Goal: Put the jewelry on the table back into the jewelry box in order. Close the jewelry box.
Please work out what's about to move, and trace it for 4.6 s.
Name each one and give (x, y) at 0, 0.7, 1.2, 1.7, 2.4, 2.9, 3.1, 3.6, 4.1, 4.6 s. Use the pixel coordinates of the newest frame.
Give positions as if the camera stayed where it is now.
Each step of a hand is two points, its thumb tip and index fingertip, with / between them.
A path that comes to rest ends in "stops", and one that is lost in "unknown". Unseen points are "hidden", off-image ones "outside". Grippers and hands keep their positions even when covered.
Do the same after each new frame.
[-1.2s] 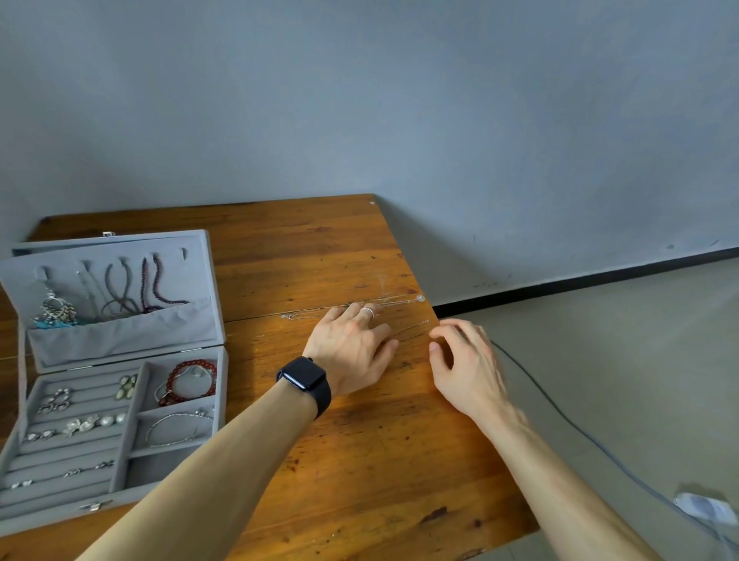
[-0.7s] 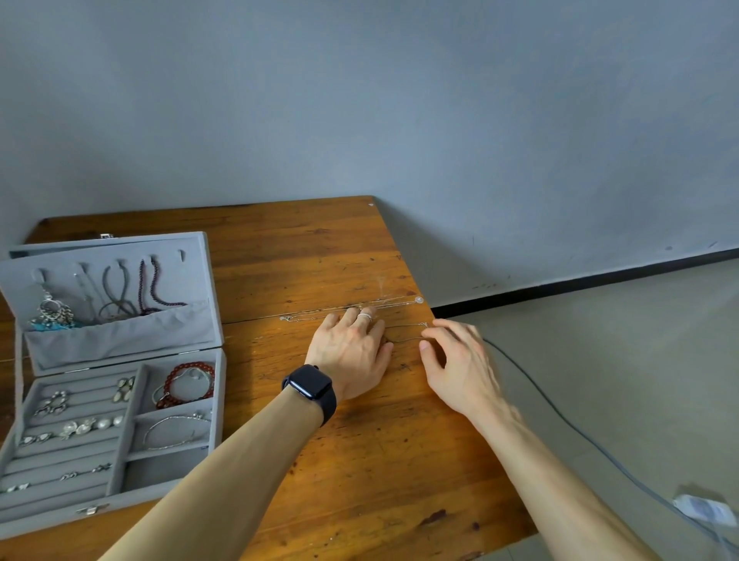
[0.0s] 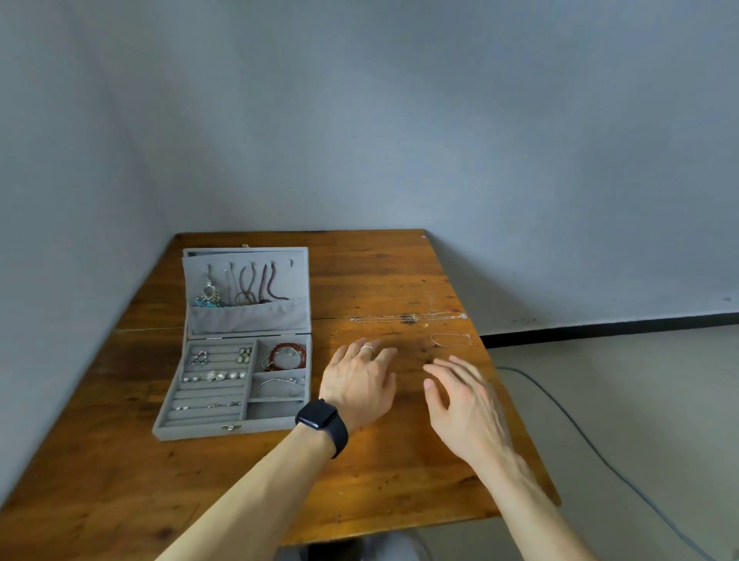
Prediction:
gray jewelry box: (240, 342) (240, 342) (250, 342) (239, 355) (245, 380) (245, 381) (243, 381) (241, 380) (244, 380) (242, 366)
left hand: (394, 370)/(394, 343) (170, 330)/(176, 310) (193, 271)/(191, 247) (171, 295)/(176, 275) (164, 411)/(187, 363) (198, 420)/(196, 368) (206, 408)/(196, 369) (206, 408)/(188, 370) (205, 409)/(190, 371) (201, 392)/(185, 353)
right hand: (430, 382)/(427, 366) (319, 364)/(318, 349) (326, 368)/(323, 352) (323, 365)/(322, 352) (285, 394)/(311, 371) (284, 401)/(312, 373) (283, 403)/(305, 369) (227, 429)/(299, 369) (231, 446)/(298, 372) (230, 412)/(299, 357)

